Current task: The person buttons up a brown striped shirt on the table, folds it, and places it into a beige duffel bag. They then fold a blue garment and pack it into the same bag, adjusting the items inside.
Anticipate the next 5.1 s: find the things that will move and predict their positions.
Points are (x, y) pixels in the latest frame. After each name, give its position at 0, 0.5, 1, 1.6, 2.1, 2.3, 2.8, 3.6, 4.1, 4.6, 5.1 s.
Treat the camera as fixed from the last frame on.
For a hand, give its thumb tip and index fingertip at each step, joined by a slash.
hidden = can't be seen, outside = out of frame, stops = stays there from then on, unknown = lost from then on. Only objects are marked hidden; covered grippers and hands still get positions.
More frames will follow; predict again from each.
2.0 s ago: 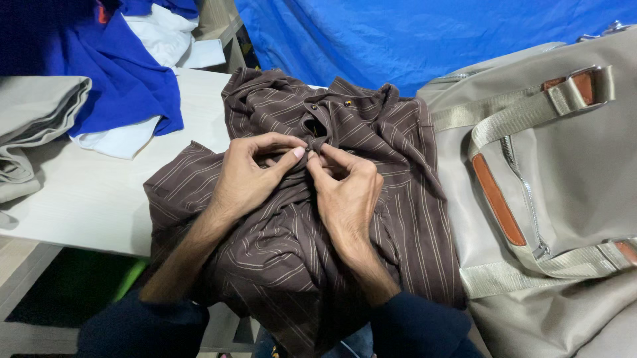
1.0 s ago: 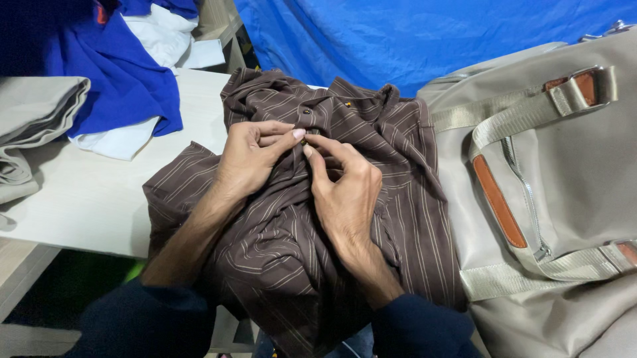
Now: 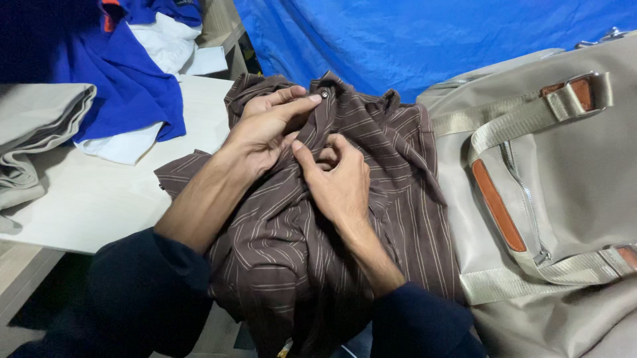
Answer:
left hand: (308, 102)/(303, 96) (299, 126)/(295, 117) (285, 190)/(271, 174) (277, 152)/(284, 151) (290, 173)/(299, 160) (293, 176)/(301, 162) (297, 178)/(297, 163) (294, 180)/(302, 174) (296, 175)/(310, 173) (299, 173)/(307, 166) (301, 174)/(308, 166)
right hand: (297, 148)/(313, 152) (341, 164)/(349, 142) (329, 183)/(346, 179) (315, 175)/(327, 160) (304, 186)/(304, 174) (307, 183)/(320, 169) (311, 181)/(324, 163) (312, 182)/(331, 162) (311, 183)/(340, 144) (306, 183)/(337, 137) (312, 178)/(328, 137)

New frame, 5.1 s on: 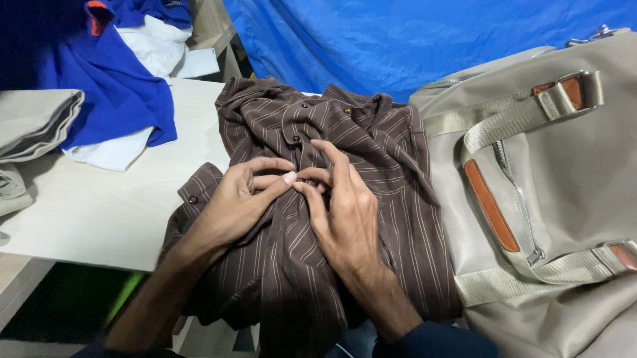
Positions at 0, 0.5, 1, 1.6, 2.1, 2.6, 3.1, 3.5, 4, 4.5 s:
brown striped shirt: (294, 209) (297, 209) (300, 204) (301, 213) (312, 215) (305, 213) (303, 215) (304, 217) (304, 214) (298, 214)
left hand: (293, 176)/(299, 168) (297, 185)/(304, 185) (294, 175)/(303, 175) (315, 132)/(320, 119) (299, 212)/(295, 167) (293, 195)/(302, 199) (299, 202)/(304, 200) (298, 203)/(298, 202) (295, 202)/(296, 199) (294, 200)/(298, 197)
right hand: (304, 180)/(318, 138) (305, 190)/(314, 147) (312, 176)/(321, 148) (283, 202)/(334, 198) (308, 191)/(325, 189) (269, 232)/(320, 215) (312, 218)/(329, 196) (314, 217)/(322, 203) (313, 214)/(321, 199) (303, 216)/(311, 204)

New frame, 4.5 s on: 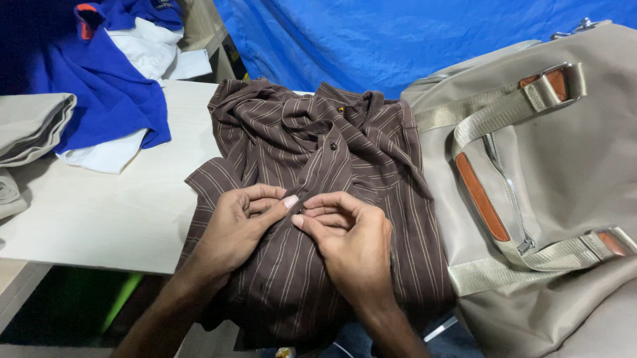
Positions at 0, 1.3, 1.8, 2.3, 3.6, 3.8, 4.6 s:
brown striped shirt: (294, 217) (299, 218) (303, 216) (301, 219) (314, 204) (311, 203) (306, 203)
left hand: (289, 204)/(293, 200) (289, 207)/(298, 198) (289, 209)/(297, 199) (288, 213)/(290, 202) (294, 224)/(276, 200) (282, 193)/(268, 190) (244, 153)/(251, 143)
right hand: (298, 219)/(306, 206) (305, 213)/(303, 202) (309, 211)/(304, 203) (304, 211)/(302, 204) (363, 126)/(374, 128) (368, 101)/(372, 92) (347, 210)/(368, 200)

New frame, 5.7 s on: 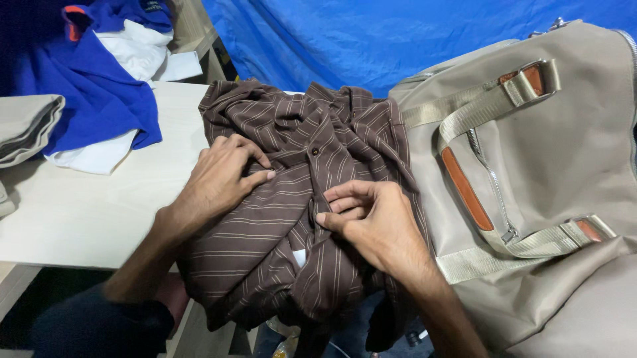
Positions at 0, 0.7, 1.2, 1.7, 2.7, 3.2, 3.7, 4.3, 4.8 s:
brown striped shirt: (299, 204) (301, 199) (309, 198) (307, 196) (305, 204) (290, 203) (295, 212) (272, 171) (285, 197)
left hand: (271, 179)/(262, 169) (288, 224)/(290, 222) (299, 216)/(304, 213) (295, 211)/(308, 217) (286, 234)/(286, 244) (253, 122)/(263, 129) (247, 121)/(236, 110) (103, 26)/(103, 37) (156, 94)/(140, 67)
right hand: (322, 219)/(328, 201) (315, 214)/(320, 196) (314, 214)/(324, 193) (304, 218)/(307, 206) (332, 189)/(332, 179) (287, 220)/(287, 194) (369, 144)/(401, 120) (426, 80)/(427, 70) (404, 99)/(419, 68)

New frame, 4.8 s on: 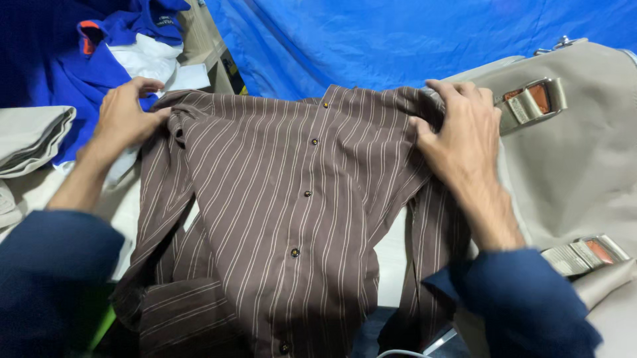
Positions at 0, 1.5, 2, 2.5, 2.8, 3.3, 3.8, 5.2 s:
brown striped shirt: (294, 209) (307, 217) (296, 218) (275, 208) (281, 219) (261, 223) (281, 211) (318, 196)
left hand: (172, 107)/(159, 82) (195, 128)/(206, 131) (132, 100)/(154, 136) (141, 110)/(135, 104) (239, 132)/(249, 129) (242, 137)/(254, 140) (219, 207)/(240, 166) (163, 104)/(176, 111)
right hand: (412, 117)/(427, 88) (446, 146)/(417, 153) (434, 156)/(427, 161) (441, 146)/(463, 133) (328, 194)/(336, 151) (383, 181)/(365, 119) (451, 119)/(427, 121) (503, 127)/(493, 131)

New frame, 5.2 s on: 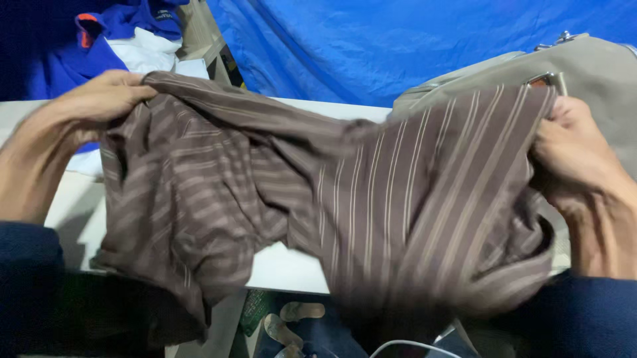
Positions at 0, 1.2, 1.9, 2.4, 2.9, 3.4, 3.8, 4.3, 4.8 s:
brown striped shirt: (314, 189) (305, 191) (304, 175) (290, 177) (287, 179) (293, 184) (291, 178) (288, 169) (283, 165)
left hand: (155, 94)/(169, 102) (181, 162)/(158, 114) (167, 97)/(166, 106) (213, 111)/(203, 114) (169, 107)/(137, 92) (234, 190)/(226, 183) (285, 236)/(301, 216) (201, 48)/(226, 59) (229, 211)/(224, 185)
right hand: (500, 119)/(489, 124) (420, 154)/(445, 112) (436, 98)/(440, 89) (364, 125)/(375, 101) (451, 78)/(458, 71) (407, 184)/(461, 159) (388, 89)/(378, 81) (353, 107)/(351, 93) (306, 236)/(329, 185)

